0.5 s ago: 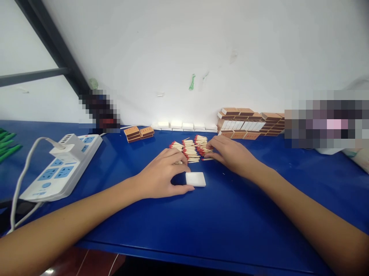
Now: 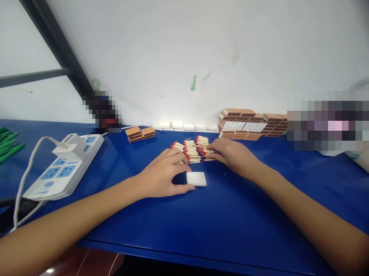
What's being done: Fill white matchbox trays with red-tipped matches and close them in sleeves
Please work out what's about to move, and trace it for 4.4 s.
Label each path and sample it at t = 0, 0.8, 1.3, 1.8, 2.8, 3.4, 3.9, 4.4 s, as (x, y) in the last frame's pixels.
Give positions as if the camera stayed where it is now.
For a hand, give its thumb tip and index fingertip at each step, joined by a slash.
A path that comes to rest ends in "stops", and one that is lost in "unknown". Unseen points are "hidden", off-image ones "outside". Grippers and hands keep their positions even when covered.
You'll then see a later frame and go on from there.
white matchbox tray: (197, 179) (196, 178) (195, 177) (193, 174) stops
bunch of red-tipped matches: (206, 154) (207, 154) (207, 155) (208, 158) (194, 170) (192, 173) stops
right hand: (208, 155)/(209, 151) (208, 155)/(209, 153) (209, 154)/(208, 156) (211, 153)/(208, 154) (198, 171)/(193, 171) (198, 174)/(197, 172) (202, 182)/(201, 186) (200, 180)/(202, 183)

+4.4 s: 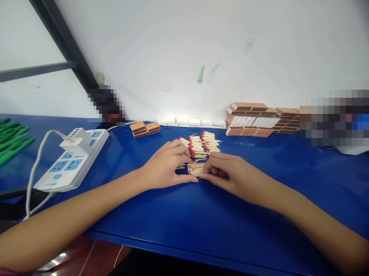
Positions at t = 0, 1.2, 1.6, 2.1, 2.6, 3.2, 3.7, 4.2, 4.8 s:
white matchbox tray: (197, 170) (197, 170) (199, 174) (200, 176) (200, 177) (200, 177) (201, 179) stops
bunch of red-tipped matches: (197, 169) (197, 170) (199, 173) (200, 175) (199, 177) (199, 176) (200, 178) stops
left hand: (199, 184)/(194, 166) (199, 184)/(194, 166) (201, 187)/(196, 169) (202, 189)/(198, 170) (201, 189)/(196, 171) (201, 191)/(196, 172) (203, 194)/(197, 175) stops
right hand: (206, 177)/(208, 180) (215, 174)/(222, 179) (203, 172)/(206, 175) (200, 165)/(204, 170) (206, 173)/(209, 175) (208, 172)/(206, 177) (201, 177)/(200, 179) (200, 176)/(203, 179) (202, 180)/(207, 187)

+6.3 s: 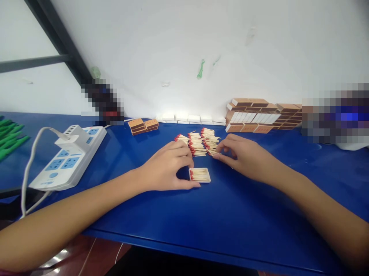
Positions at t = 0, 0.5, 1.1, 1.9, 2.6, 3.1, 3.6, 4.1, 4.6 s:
second bunch of red-tipped matches: (213, 150) (213, 150) (199, 172) stops
right hand: (215, 154)/(221, 155) (218, 153)/(225, 156) (204, 171)/(207, 173) (208, 176)/(217, 179) (207, 173)/(209, 175) (207, 172)/(212, 175) (209, 173)/(214, 176) (207, 172)/(210, 176) (203, 175)/(210, 179)

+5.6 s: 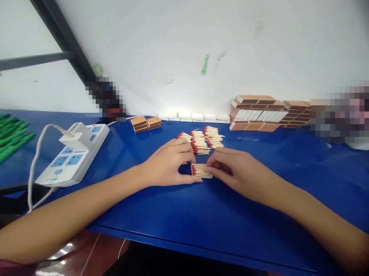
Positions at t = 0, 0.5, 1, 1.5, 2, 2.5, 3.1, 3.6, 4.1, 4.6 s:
small bunch of red-tipped matches: (202, 151) (204, 153) (205, 151) (201, 167) stops
right hand: (209, 167)/(213, 171) (205, 154)/(207, 157) (207, 153)/(211, 156) (204, 168)/(207, 171) (207, 168)/(211, 173) (209, 166)/(214, 170) (206, 169)/(212, 172) (204, 169)/(210, 170) (204, 169)/(208, 172) (281, 109)/(286, 109)

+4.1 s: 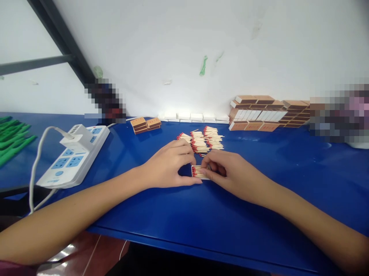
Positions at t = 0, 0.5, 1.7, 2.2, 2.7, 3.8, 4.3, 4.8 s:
white matchbox tray: (201, 172) (201, 171) (199, 161) (199, 161) (198, 159) (199, 154) (198, 154) hidden
brown matchbox sleeve: (295, 103) (293, 103) (291, 92) (244, 149) (223, 152) (219, 153) (216, 153) (202, 158)
small bunch of red-tipped matches: (200, 171) (201, 170) (198, 160) (199, 159) (198, 158) (198, 153) (198, 154) hidden
left hand: (203, 185)/(195, 169) (202, 183)/(193, 167) (202, 171)/(191, 158) (201, 171)/(192, 157) (199, 168)/(191, 155) (198, 165)/(191, 149) (196, 164)/(190, 149) (199, 176)/(196, 148)
right hand: (202, 170)/(207, 173) (278, 109)/(283, 109) (278, 102)/(301, 92) (249, 154)/(247, 142) (228, 157)/(226, 147) (222, 162)/(222, 148) (222, 160)/(222, 147) (210, 167)/(207, 154)

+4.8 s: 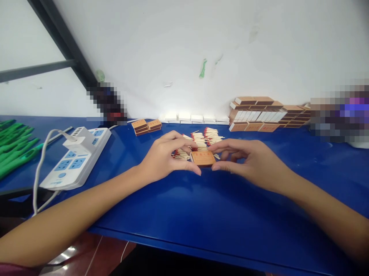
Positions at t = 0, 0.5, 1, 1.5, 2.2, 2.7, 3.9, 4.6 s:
brown matchbox sleeve: (203, 158) (202, 167) (156, 110) (149, 118) hidden hidden (150, 118) (150, 118)
white matchbox tray: (197, 117) (197, 117) (197, 117) (197, 117) (195, 114) (197, 113) (206, 177) (204, 177)
white matchbox tray: (209, 118) (209, 118) (209, 118) (209, 118) hidden hidden (224, 175) (240, 159)
left hand: (200, 175)/(197, 148) (205, 191)/(203, 155) (157, 117)/(153, 111) (153, 124)/(149, 119) (166, 127)/(167, 120) (168, 128)/(169, 121) (205, 184)/(201, 175) (205, 188)/(202, 172)
right hand: (211, 166)/(207, 154) (205, 177)/(201, 164) (224, 144)/(222, 137) (238, 133)/(238, 139) (199, 121)/(198, 116) (206, 116)/(206, 118) (219, 184)/(219, 186) (236, 164)/(241, 161)

